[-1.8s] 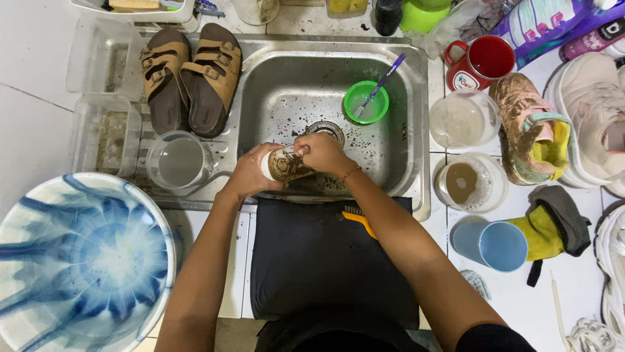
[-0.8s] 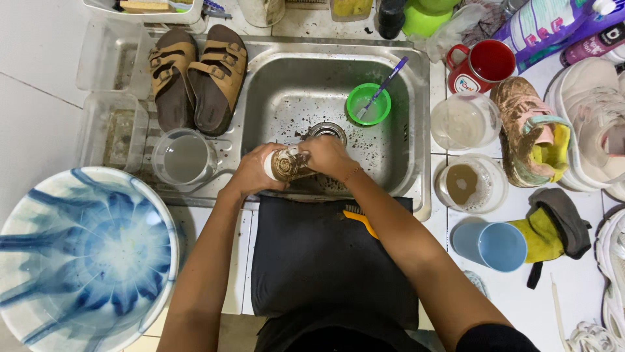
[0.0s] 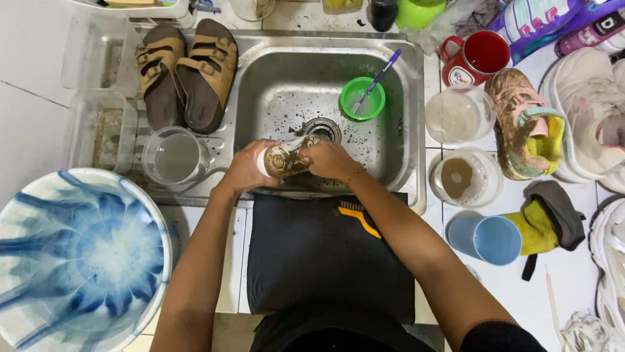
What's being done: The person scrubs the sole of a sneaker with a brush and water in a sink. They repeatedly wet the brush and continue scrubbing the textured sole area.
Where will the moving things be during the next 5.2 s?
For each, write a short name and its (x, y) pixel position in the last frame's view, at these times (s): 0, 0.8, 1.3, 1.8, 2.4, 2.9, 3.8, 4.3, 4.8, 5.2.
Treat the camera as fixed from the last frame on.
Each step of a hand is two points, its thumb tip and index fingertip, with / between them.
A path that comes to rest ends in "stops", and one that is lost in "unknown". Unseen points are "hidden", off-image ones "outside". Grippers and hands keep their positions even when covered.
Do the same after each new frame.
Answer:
muddy pink and white sneaker: (287, 158) (286, 160) (287, 159) (291, 158) (292, 159) (293, 160) (285, 156) (296, 133) (278, 154) (280, 177)
left hand: (280, 187)/(280, 143) (281, 186)/(280, 144) (282, 187)/(282, 144) (281, 186)/(281, 144) (283, 188)/(281, 145) (283, 189)/(282, 145) (277, 183)/(272, 141) (309, 192)/(277, 174) (213, 114)/(226, 86) (234, 102)/(290, 119)
right hand: (306, 158)/(308, 165) (310, 158)/(292, 145) (310, 159)/(301, 157) (306, 176)/(304, 178) (307, 181)/(300, 168) (295, 172)/(293, 184) (312, 149)/(311, 157) (273, 140)/(321, 128) (272, 179)/(313, 141) (281, 194)/(312, 154)

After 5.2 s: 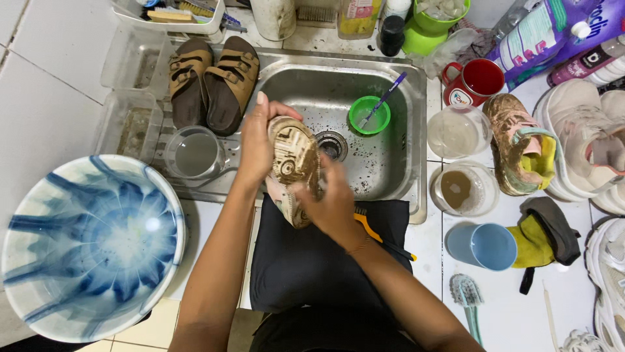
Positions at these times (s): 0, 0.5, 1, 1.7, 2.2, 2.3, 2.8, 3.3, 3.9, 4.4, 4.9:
muddy pink and white sneaker: (292, 166) (305, 171) (306, 172) stops
left hand: (259, 95)/(304, 117) (272, 101)/(320, 122) (275, 102)/(319, 122) (275, 105)/(314, 122) (273, 103)/(313, 120) (271, 104)/(311, 121) (273, 111)/(312, 124) (273, 108)/(311, 121) (275, 110)/(312, 122) stops
right hand: (290, 186)/(321, 153) (313, 146)/(327, 167) (318, 137)/(332, 164) (317, 140)/(334, 162) (319, 134)/(334, 167) (316, 135)/(330, 167) (313, 146)/(322, 182) (322, 146)/(318, 136) (323, 157)/(314, 148) (327, 151)/(317, 145) (324, 151)/(313, 148)

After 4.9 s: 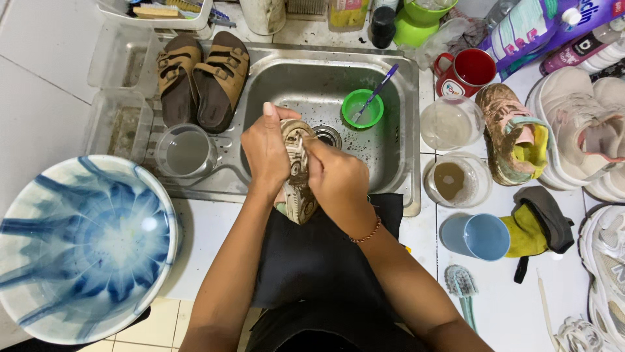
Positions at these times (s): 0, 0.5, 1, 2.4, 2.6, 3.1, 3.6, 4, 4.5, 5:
thin metal scraping pick: hidden (319, 150) hidden (324, 156) (322, 155) (322, 154) (335, 158) (328, 156) (339, 159) (303, 168)
left hand: (260, 108)/(301, 118) (263, 111)/(304, 120) (262, 114)/(299, 124) (257, 115)/(304, 124) (256, 116)/(304, 124) (259, 114)/(305, 123) (257, 113)/(304, 122) (258, 112)/(305, 122) (258, 113)/(305, 123) (242, 102)/(291, 115)
right hand: (315, 145)/(303, 143) (311, 152)/(306, 145) (330, 151)/(317, 150) (314, 150)/(306, 147) (314, 150)/(306, 147) (311, 149)/(304, 145) (323, 148)/(316, 145) (318, 144)/(312, 143) (327, 149)/(320, 145) (310, 168)/(304, 166)

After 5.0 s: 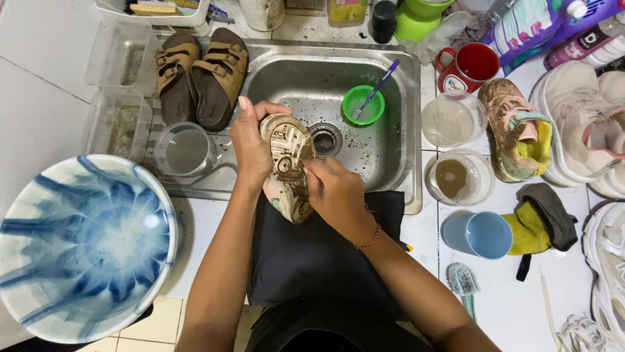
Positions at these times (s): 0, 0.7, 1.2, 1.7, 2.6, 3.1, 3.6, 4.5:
left hand: (240, 101)/(289, 113) (233, 97)/(291, 109) (234, 98)/(291, 109) (229, 99)/(285, 107) (221, 110)/(283, 109) (216, 113)/(293, 107) (219, 117)/(290, 109) (221, 112)/(288, 109)
right hand: (309, 167)/(303, 164) (299, 170)/(285, 167) (288, 163)/(282, 163) (296, 166)/(281, 163) (296, 178)/(287, 168) (304, 159)/(288, 159) (303, 136)/(290, 134) (305, 163)/(292, 159)

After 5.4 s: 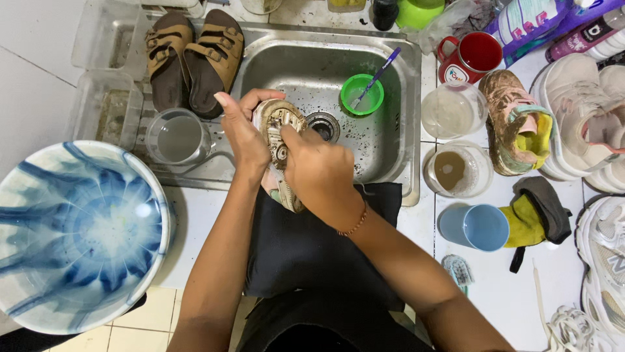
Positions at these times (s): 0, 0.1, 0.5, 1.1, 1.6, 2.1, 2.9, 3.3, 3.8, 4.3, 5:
muddy pink and white sneaker: (278, 154) (277, 152) (284, 155) (291, 157) (292, 157) (292, 159) (292, 159) (291, 159) (288, 160) (287, 159) (281, 156)
thin metal scraping pick: hidden hidden hidden hidden hidden hidden (346, 133) (347, 138) hidden hidden (309, 162)
left hand: (216, 96)/(287, 95) (218, 97)/(289, 95) (218, 101)/(288, 100) (231, 100)/(295, 103) (231, 100)/(296, 104) (233, 97)/(294, 102) (238, 96)/(297, 105) (235, 100)/(296, 107) (229, 100)/(290, 105) (227, 96)/(288, 103) (225, 91)/(285, 101)
right hand: (300, 149)/(286, 139) (297, 146)/(281, 137) (319, 132)/(305, 133) (318, 134)/(306, 123) (326, 130)/(309, 130) (334, 144)/(329, 149) (344, 145)/(348, 124) (350, 146)/(343, 118) (368, 171)/(357, 170) (390, 193)/(376, 186) (299, 161)/(286, 160)

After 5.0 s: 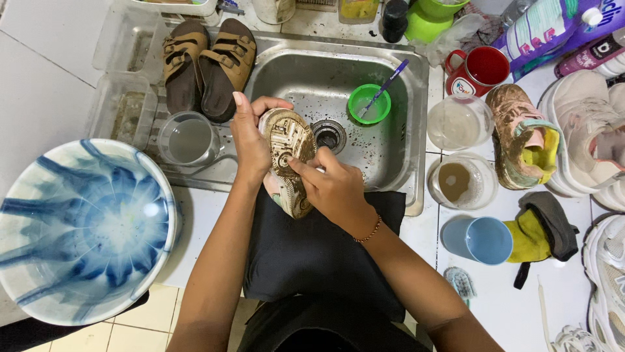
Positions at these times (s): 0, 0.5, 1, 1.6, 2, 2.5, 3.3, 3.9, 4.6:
right hand: (304, 166)/(292, 165) (303, 159)/(298, 162) (303, 162)/(295, 165) (313, 164)/(302, 163) (303, 162)/(297, 164) (310, 161)/(300, 163) (305, 183)/(293, 175) (298, 180)/(286, 173) (302, 174)/(291, 165)

